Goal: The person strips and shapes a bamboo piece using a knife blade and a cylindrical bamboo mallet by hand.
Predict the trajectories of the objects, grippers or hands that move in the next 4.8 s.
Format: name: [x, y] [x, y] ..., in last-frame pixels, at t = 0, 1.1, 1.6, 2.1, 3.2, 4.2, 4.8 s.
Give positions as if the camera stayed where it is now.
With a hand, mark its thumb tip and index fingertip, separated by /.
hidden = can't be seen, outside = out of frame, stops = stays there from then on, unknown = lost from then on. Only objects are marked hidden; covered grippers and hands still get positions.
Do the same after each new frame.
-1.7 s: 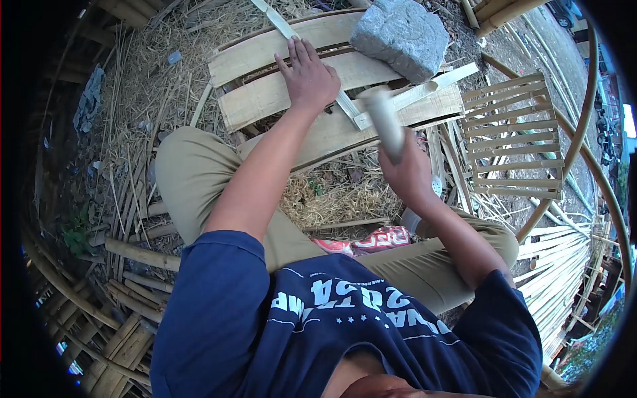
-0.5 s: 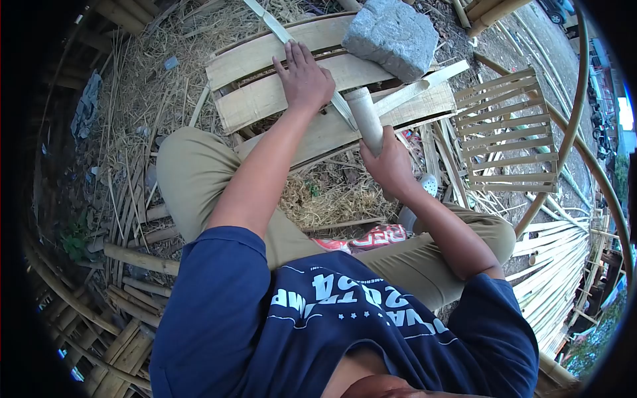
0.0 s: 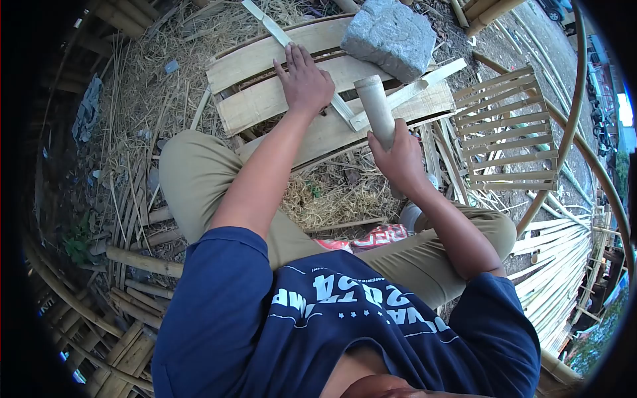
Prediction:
cylindrical bamboo mallet: [378, 113] [427, 137] [363, 146] [407, 126] [396, 163] [396, 186] [402, 174]
flat greenish bamboo strip: [301, 63] [303, 65] [302, 66] [305, 67] [304, 71] [306, 74] [309, 77]
pale bamboo strip with nail: [410, 92] [410, 92] [410, 92] [410, 92] [410, 92] [434, 109] [436, 108]
left hand: [319, 69]/[299, 45] [319, 67]/[298, 44] [323, 66]/[303, 41] [321, 71]/[301, 46] [328, 82]/[307, 56] [362, 141]/[357, 134] [370, 150]/[382, 120]
right hand: [370, 136]/[391, 135] [379, 170]/[408, 151] [368, 181]/[385, 167] [374, 151]/[395, 150] [379, 163]/[382, 167] [387, 172]/[384, 177] [393, 164]/[389, 167]

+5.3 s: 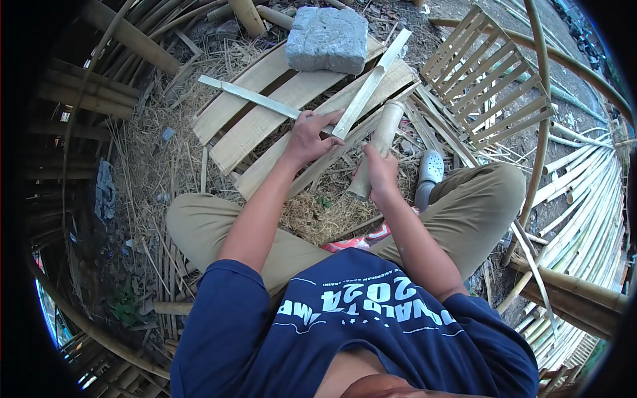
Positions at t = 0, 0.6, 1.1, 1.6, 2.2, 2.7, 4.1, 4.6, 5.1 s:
cylindrical bamboo mallet: [378, 148] [363, 125] [377, 120] [381, 121] [384, 122] [381, 121] [379, 113] [402, 109] [409, 107]
pale bamboo strip with nail: [373, 83] [380, 70] [397, 91] [397, 95] [394, 96] [396, 97] [386, 79] [394, 86] [414, 72]
left hand: [345, 145]/[343, 110] [336, 137]/[340, 110] [332, 137]/[343, 108] [324, 133]/[338, 107] [335, 138]/[337, 125] [333, 137]/[339, 128] [328, 139]/[338, 133] [329, 137]/[336, 126] [356, 127]/[351, 112]
right hand: [363, 145]/[366, 149] [337, 138]/[351, 131] [350, 128]/[363, 123] [357, 126]/[362, 123] [358, 125]/[367, 122] [356, 127]/[367, 120] [353, 126]/[364, 111] [379, 115]/[380, 104] [378, 112]/[386, 95]

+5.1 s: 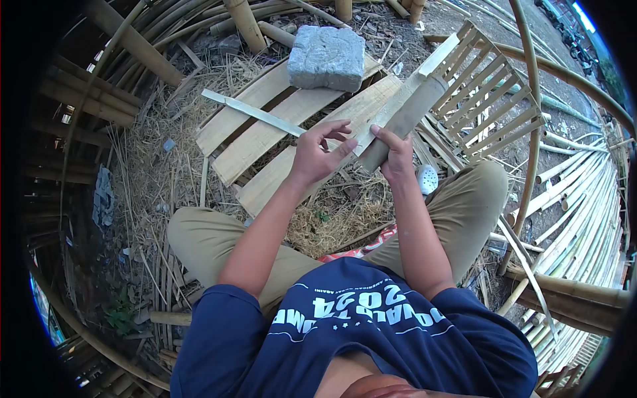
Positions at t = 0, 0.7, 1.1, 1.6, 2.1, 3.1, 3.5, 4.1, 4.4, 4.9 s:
cylindrical bamboo mallet: [403, 122] [404, 119] [404, 121] [408, 129] [412, 130] [383, 122] [372, 117] [373, 117] [375, 118] [374, 112]
pale bamboo strip with nail: [407, 91] [404, 87] [404, 92] [407, 107] [411, 106] [383, 112] [378, 104] [384, 103] [387, 102] [385, 97]
left hand: [354, 142]/[349, 128] [351, 162]/[348, 141] [352, 166]/[347, 141] [355, 168]/[346, 161] [350, 170]/[346, 165] [335, 135]/[333, 141] [328, 140]/[328, 146] [330, 145]/[327, 150] [330, 146]/[325, 150] [321, 134]/[323, 116]
right hand: [374, 128]/[382, 112] [364, 135]/[376, 111] [368, 135]/[374, 114] [383, 136]/[384, 112] [384, 138]/[387, 114] [358, 124]/[367, 123] [351, 121]/[362, 123] [354, 126]/[364, 125] [355, 129]/[365, 125] [354, 124]/[366, 120]

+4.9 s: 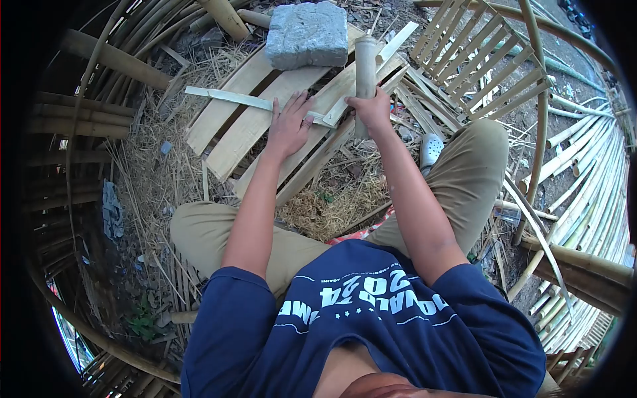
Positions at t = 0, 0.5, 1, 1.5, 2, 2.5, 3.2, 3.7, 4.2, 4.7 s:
cylindrical bamboo mallet: [365, 85] [362, 80] [360, 80] [360, 83] [365, 94] [365, 93] [365, 75] [371, 73] [369, 101] [360, 111]
flat greenish bamboo strip: [261, 103] [255, 102] [259, 102] [264, 94] [262, 95] [260, 99] [257, 96] [260, 94] stops
pale bamboo strip with nail: [375, 68] [372, 63] [373, 62] [365, 63] [363, 69] [363, 69] [358, 67] [362, 62] [359, 68] [360, 68]
left hand: [311, 115]/[311, 95] [327, 117]/[321, 101] [337, 125]/[328, 109] [338, 134]/[325, 121] [333, 137]/[327, 121] [330, 137]/[334, 122] [328, 131]/[326, 125] [327, 133]/[335, 113] [324, 135]/[347, 101] [325, 135]/[346, 102]
right hand: [344, 99]/[358, 93] [343, 95]/[358, 90] [344, 96]/[362, 90] [343, 100]/[356, 92] [345, 106]/[357, 102] [344, 106]/[356, 102] [383, 98]/[390, 79] [391, 95]/[395, 75] [391, 113]/[386, 94] [380, 125]/[377, 103]

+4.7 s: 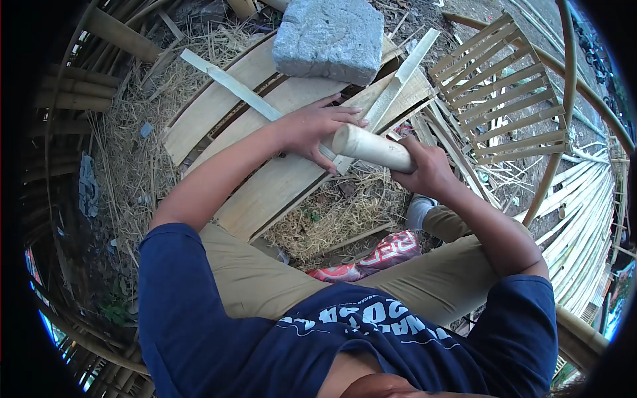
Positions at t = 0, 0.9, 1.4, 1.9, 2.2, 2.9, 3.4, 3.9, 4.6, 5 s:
cylindrical bamboo mallet: [376, 150] [383, 158] [375, 168] [381, 154] [373, 165] [383, 151] [412, 121] [441, 122] [428, 124] [427, 124]
flat greenish bamboo strip: [259, 104] [262, 107] [263, 107] [264, 106] [261, 107] [267, 110] [268, 114] [275, 128] stops
pale bamboo strip with nail: [387, 97] [391, 100] [395, 104] [402, 107] [404, 110] [409, 114] [406, 127] [427, 132] [412, 139] [404, 135]
left hand: [329, 169]/[360, 134] [331, 167]/[355, 138] [328, 167]/[351, 145] [325, 172]/[356, 141] [324, 171]/[356, 142] [328, 168]/[365, 126] [348, 152]/[366, 118] [390, 163]/[404, 138] [365, 193]/[376, 187] [367, 193]/[369, 180]
right hand: [395, 172]/[398, 146] [393, 182]/[400, 158] [397, 191]/[402, 167] [394, 182]/[404, 160] [394, 188]/[403, 165] [395, 176]/[402, 158] [388, 130]/[394, 126] [414, 122]/[417, 124] [391, 142]/[401, 129] [393, 137]/[400, 128]

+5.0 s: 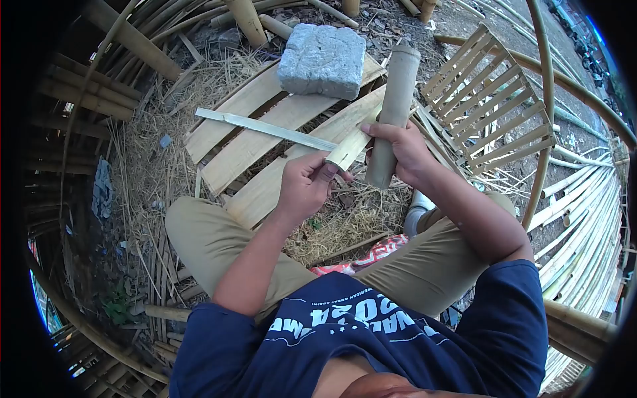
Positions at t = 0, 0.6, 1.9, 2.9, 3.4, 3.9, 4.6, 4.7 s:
cylindrical bamboo mallet: [392, 116] [355, 113] [317, 112] [314, 116] [315, 112] stops
pale bamboo strip with nail: [371, 124] [364, 120] [348, 121] [345, 128] [342, 126] [339, 129] [339, 123] [337, 122]
left hand: [340, 164]/[346, 161] [330, 156]/[338, 161] [311, 151]/[296, 135] [309, 157]/[280, 167] [307, 155]/[281, 166] [304, 158]/[277, 166] [297, 139]/[282, 137] [294, 137]/[281, 134]
right hand: [364, 127]/[373, 123] [364, 148]/[369, 104] [332, 134]/[339, 107] [327, 143]/[334, 113] [324, 143]/[333, 112] [324, 144]/[332, 111] [321, 135]/[333, 109] [320, 133]/[331, 109]

